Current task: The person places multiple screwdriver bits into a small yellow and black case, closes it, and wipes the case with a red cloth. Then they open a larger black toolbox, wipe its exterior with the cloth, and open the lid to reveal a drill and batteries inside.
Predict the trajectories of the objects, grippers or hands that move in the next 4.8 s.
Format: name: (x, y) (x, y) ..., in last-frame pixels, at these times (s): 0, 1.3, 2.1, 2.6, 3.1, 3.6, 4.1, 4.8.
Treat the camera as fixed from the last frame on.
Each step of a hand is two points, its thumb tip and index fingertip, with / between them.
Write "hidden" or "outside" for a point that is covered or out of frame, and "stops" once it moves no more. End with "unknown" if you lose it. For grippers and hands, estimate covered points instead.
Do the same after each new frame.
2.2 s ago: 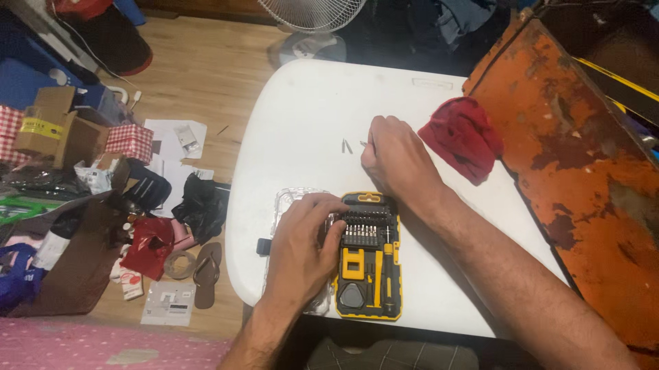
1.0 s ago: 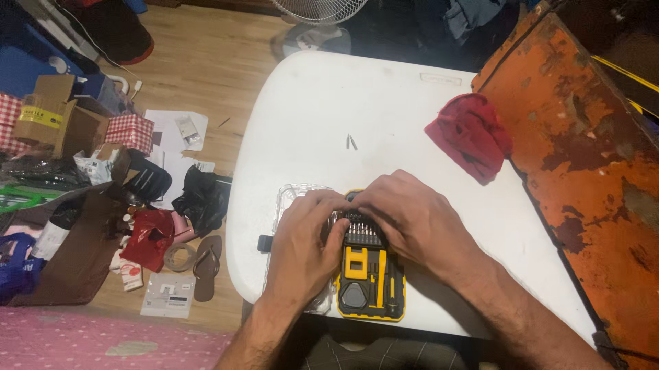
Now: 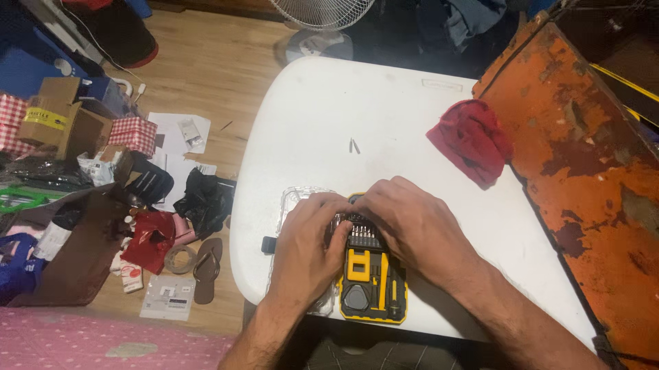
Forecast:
right hand: (366, 219)/(361, 207) (365, 145)/(369, 148) (380, 197)/(375, 187) (370, 208)/(369, 204) (368, 214)/(367, 205) (369, 223)/(368, 214) (373, 207)/(366, 202) (357, 145)/(361, 147)

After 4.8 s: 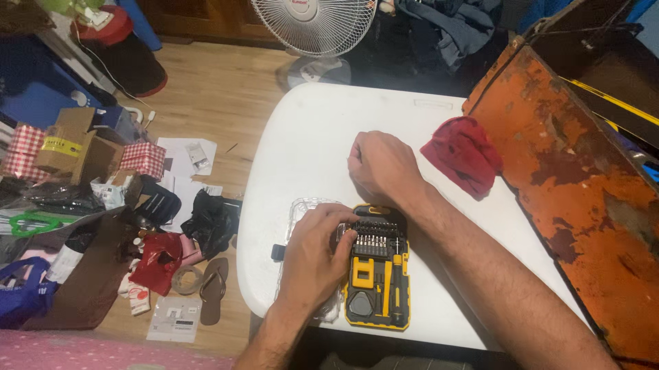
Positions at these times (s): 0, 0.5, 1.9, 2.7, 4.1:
right hand: (357, 160)/(360, 161) (361, 189)/(357, 184) (365, 226)/(364, 219) (368, 233)/(366, 221) (407, 234)/(407, 217)

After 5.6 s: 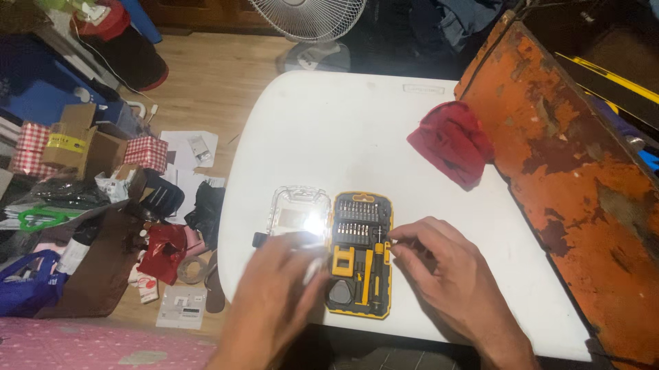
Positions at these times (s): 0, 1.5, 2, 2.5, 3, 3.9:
yellow and black screwdriver bit case: (360, 254) (361, 240) (362, 241) (365, 239) (366, 232) (366, 209)
left hand: (323, 277)/(321, 252) (393, 280)/(386, 237) (399, 277)/(372, 233) (397, 274)/(385, 231) (399, 267)/(384, 210) (377, 236)/(369, 179)
right hand: (395, 251)/(394, 235) (405, 243)/(397, 226) (406, 248)/(406, 234) (397, 249)/(394, 234) (401, 249)/(399, 232) (409, 238)/(401, 217)

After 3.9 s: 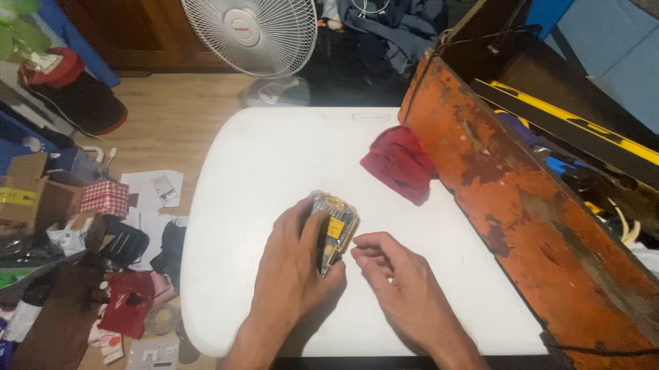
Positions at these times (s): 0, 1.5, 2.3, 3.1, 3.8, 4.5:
yellow and black screwdriver bit case: (322, 237) (301, 233) (263, 214) (281, 216) (286, 223) (315, 215)
red cloth: (398, 162) (382, 153) (302, 148) (279, 228) (308, 196) (349, 231)
left hand: (336, 262)/(322, 209) (317, 257)/(295, 196) (283, 233)/(247, 186) (300, 257)/(247, 203) (314, 268)/(257, 202) (336, 248)/(286, 191)
right hand: (365, 262)/(358, 242) (368, 176)/(381, 126) (305, 174)/(293, 157) (293, 264)/(270, 245) (319, 225)/(302, 211) (349, 224)/(351, 190)

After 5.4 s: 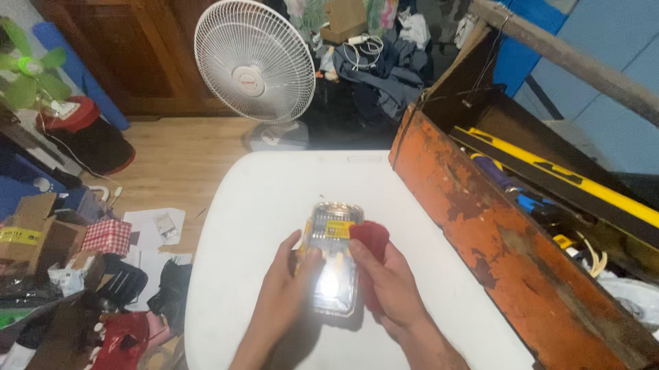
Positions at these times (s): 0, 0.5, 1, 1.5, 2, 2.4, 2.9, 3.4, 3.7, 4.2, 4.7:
yellow and black screwdriver bit case: (333, 259) (322, 246) (316, 248) (318, 244) (332, 246) (322, 238) (340, 252) (313, 242) (315, 242) (318, 245) (317, 249)
red cloth: (370, 257) (362, 271) (360, 277) (360, 274) (365, 244) (362, 274) (364, 220) (382, 230) (380, 234) (380, 237) (381, 239)
left hand: (316, 255)/(300, 234) (300, 241)/(308, 230) (295, 244)/(303, 237) (296, 237)/(300, 235) (310, 235)/(313, 232) (301, 231)/(301, 227) (320, 239)/(323, 230) (297, 231)/(290, 218) (300, 228)/(282, 213) (306, 236)/(284, 218) (305, 241)/(284, 222)
right hand: (356, 244)/(348, 232) (355, 247)/(338, 240) (338, 275)/(336, 251) (331, 281)/(336, 247) (357, 228)/(339, 221) (351, 262)/(340, 249) (358, 244)/(357, 218) (383, 257)/(374, 220) (372, 269)/(380, 214) (367, 272)/(373, 232) (374, 276)/(377, 233)

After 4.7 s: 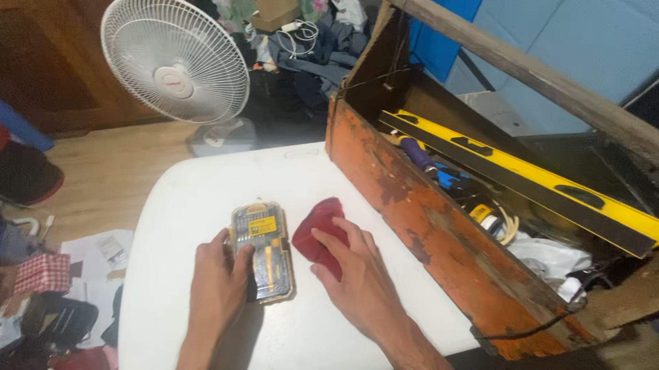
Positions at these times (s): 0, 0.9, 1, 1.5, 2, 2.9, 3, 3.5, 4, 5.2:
yellow and black screwdriver bit case: (262, 253) (260, 254) (260, 254) (260, 254) (260, 254) (264, 243) (274, 238) (312, 229) (291, 222) (291, 222)
red cloth: (319, 234) (338, 233) (333, 226) (324, 214) (329, 225) stops
left hand: (247, 246)/(224, 230) (341, 266)/(338, 235) (333, 257)/(333, 225) (333, 248)/(335, 219) (378, 276)/(378, 248) (300, 263)/(256, 222) (306, 261)/(266, 222) (347, 254)/(306, 214) (446, 282)/(424, 221) outside
right hand: (317, 272)/(316, 228) (367, 279)/(374, 236) (369, 279)/(377, 237) (380, 270)/(381, 248) (440, 289)/(437, 283) (403, 316)/(396, 292) (400, 313)/(394, 289) (412, 311)/(409, 281) (494, 314)/(492, 288) outside

